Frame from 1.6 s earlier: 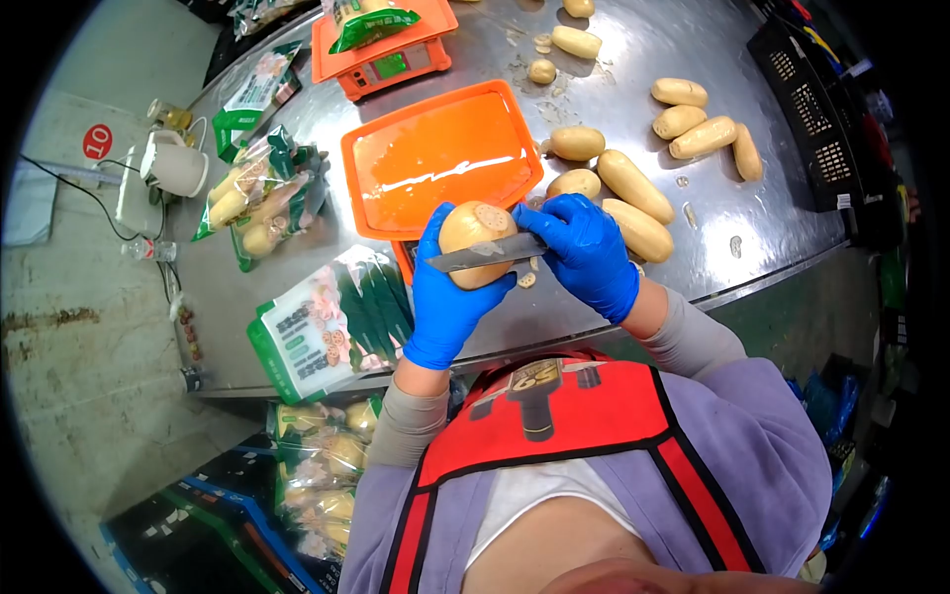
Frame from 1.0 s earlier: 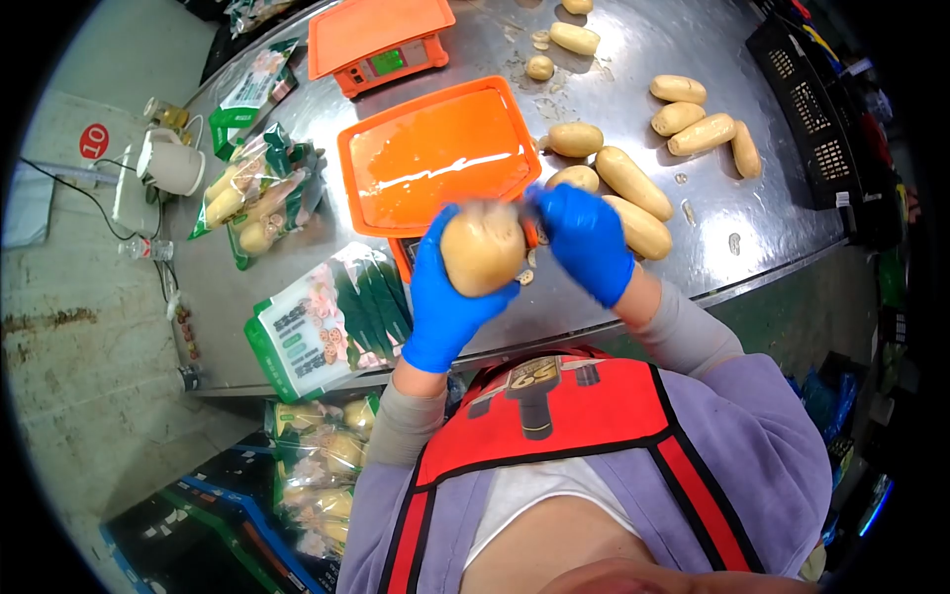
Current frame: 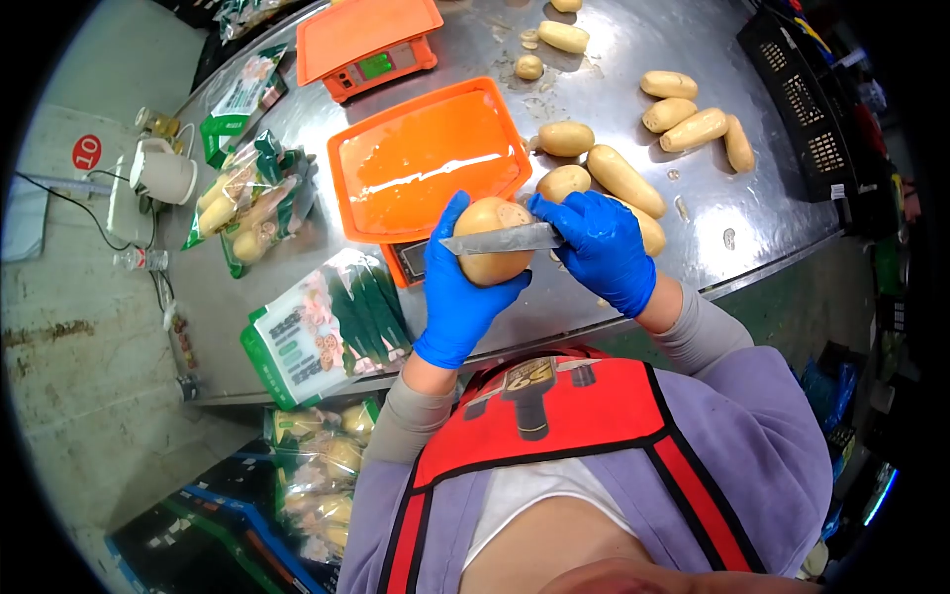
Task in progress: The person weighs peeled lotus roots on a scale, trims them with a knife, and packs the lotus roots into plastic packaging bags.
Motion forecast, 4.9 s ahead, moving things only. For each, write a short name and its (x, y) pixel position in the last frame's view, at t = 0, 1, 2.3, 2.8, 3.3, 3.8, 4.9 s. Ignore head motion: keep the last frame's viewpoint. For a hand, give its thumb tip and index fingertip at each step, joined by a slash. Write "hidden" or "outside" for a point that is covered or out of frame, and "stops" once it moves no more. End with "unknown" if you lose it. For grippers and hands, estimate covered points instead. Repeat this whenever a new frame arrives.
knife with wooden handle: (527, 238) (542, 176) hidden hidden hidden hidden (571, 270)
large thick lotus root: (493, 241) (520, 263) (535, 297) (542, 262) (678, 239) (592, 254) (399, 157)
long lotus root: (641, 229) (641, 229) (641, 229) (641, 229) (641, 229) (641, 229) (631, 172)
long tapered lotus root: (625, 180) (625, 180) (625, 180) (625, 180) (625, 180) (625, 180) (631, 137)
left hand: (525, 274)/(461, 202) (533, 277)/(517, 226) (546, 326)/(537, 249) (515, 229)/(557, 232) (508, 218)/(560, 223) (531, 213)/(584, 214) (411, 143)/(361, 131)
right hand: (553, 229)/(536, 207) (539, 217)/(528, 182) (589, 270)/(590, 251) (569, 294)/(575, 250) (682, 275)/(697, 182) (607, 290)/(632, 198) (616, 186)/(633, 142)

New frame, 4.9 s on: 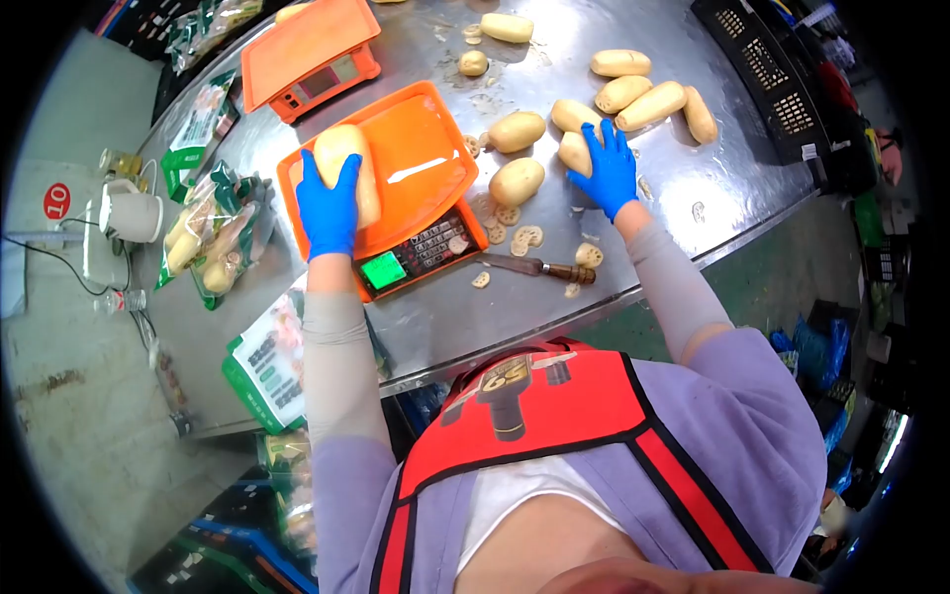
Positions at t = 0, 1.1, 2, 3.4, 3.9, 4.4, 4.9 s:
large thick lotus root: (346, 174) (344, 177) (344, 177) (357, 330) (361, 332) (333, 340) (306, 320)
plump round lotus root: (515, 132) (448, 131) (406, 148) stops
green and clear plastic bag: (285, 353) (285, 353) (285, 353) (296, 360) (273, 361) (284, 354) (310, 328)
left hand: (354, 159)/(306, 153) (317, 379)/(283, 366) (356, 342)/(315, 335) (319, 360)/(318, 355) (325, 353)/(320, 351) (338, 348)/(337, 350) (360, 362)/(349, 357)
right hand: (573, 173)/(586, 127) (445, 114)/(453, 100) (536, 121)/(527, 102) (370, 319)/(361, 327) (373, 348)/(351, 309) (357, 351)/(346, 331) (341, 343)/(330, 338)

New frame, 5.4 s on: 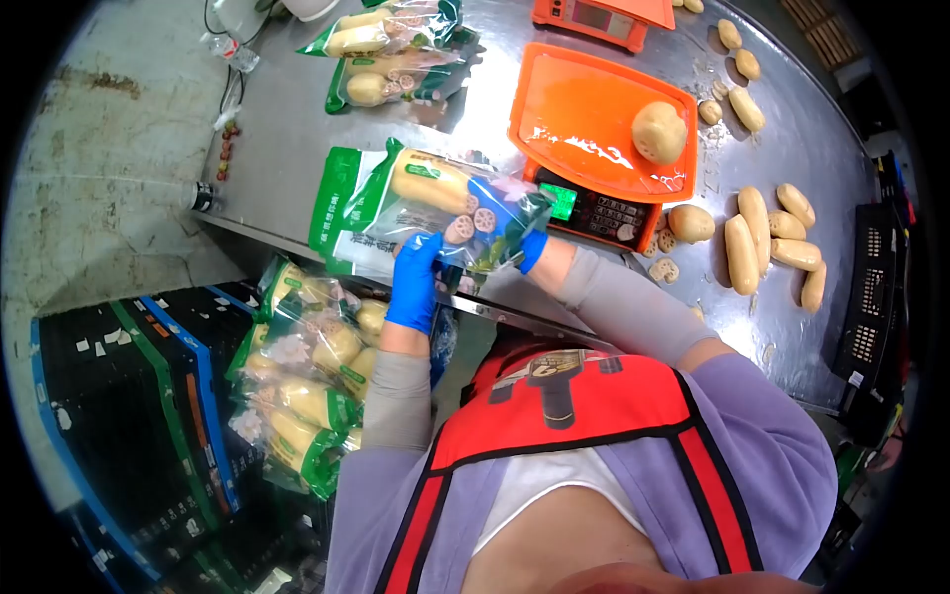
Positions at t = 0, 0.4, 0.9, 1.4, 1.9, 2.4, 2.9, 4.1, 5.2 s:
short oval lotus root: (690, 223) (690, 223) (689, 224) (661, 263) (609, 262) (614, 255) (792, 283) hidden hidden
left hand: (439, 236)/(442, 248) (423, 230)/(433, 239) (411, 229)/(434, 239) (435, 260)/(448, 275) (597, 290)/(572, 227) (620, 290)/(597, 207) (546, 238)/(539, 190) (360, 221)/(350, 201) (355, 224)/(348, 205)
right hand: (475, 186)/(459, 185) (492, 214)/(487, 219) (689, 240)/(700, 204) (694, 244)/(646, 242) (647, 237)/(595, 248) (638, 253)/(603, 230) (819, 283)/(804, 267) (799, 211)/(819, 210) (785, 179)/(779, 172)

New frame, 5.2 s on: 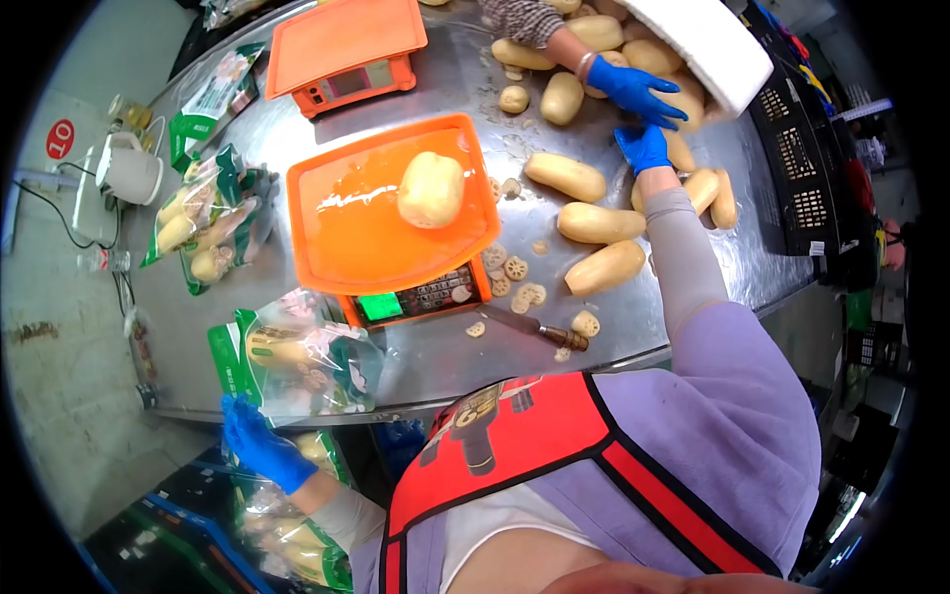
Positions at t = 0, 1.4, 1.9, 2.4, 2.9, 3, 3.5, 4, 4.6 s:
large thick lotus root: (287, 349) (291, 357) (283, 360) (286, 363) (289, 348) (287, 354) (268, 362) (255, 364) (249, 372)
small oval lotus root: hidden (641, 61) (558, 46) (605, 113) (425, 382) (413, 395) (328, 389) (302, 391) (267, 402)
green and clear plastic bag: (307, 359) (313, 355) (307, 358) (310, 357) (311, 358) (310, 360) (284, 363) (278, 364) (278, 369)
left hand: (234, 415)/(225, 399) (264, 384)/(272, 374) (270, 393)/(277, 391) (289, 388)/(300, 393) (277, 350)/(258, 344) (284, 356)/(259, 349) (268, 369)/(245, 358) (313, 398)/(330, 395) (333, 400)/(341, 392)
right hand: (633, 113)/(623, 110) (625, 110)/(627, 98) (553, 57)/(561, 29) (614, 112)/(599, 106) (440, 367)/(425, 358) (420, 382)/(413, 373) (347, 374)/(333, 358) (321, 396)/(318, 373) (304, 397)/(293, 380)

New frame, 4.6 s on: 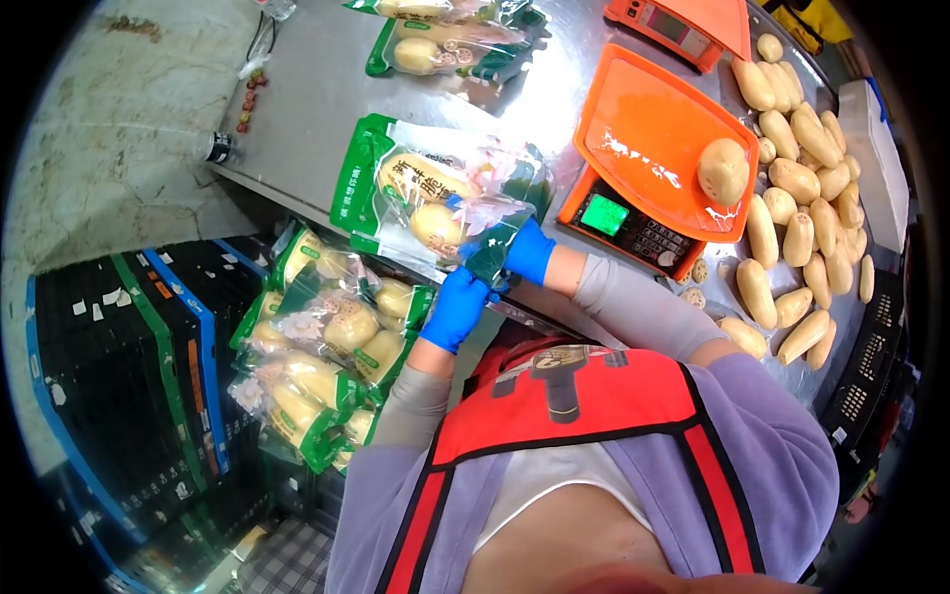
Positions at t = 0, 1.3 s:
large thick lotus root: (426, 181) (467, 160)
plump round lotus root: (723, 172) (738, 186)
small oval lotus root: (436, 226) (425, 176)
green and clear plastic bag: (448, 200) (453, 180)
left hand: (493, 268)/(502, 266) (408, 193)/(421, 192)
right hand: (465, 246)/(458, 222) (720, 213)/(751, 161)

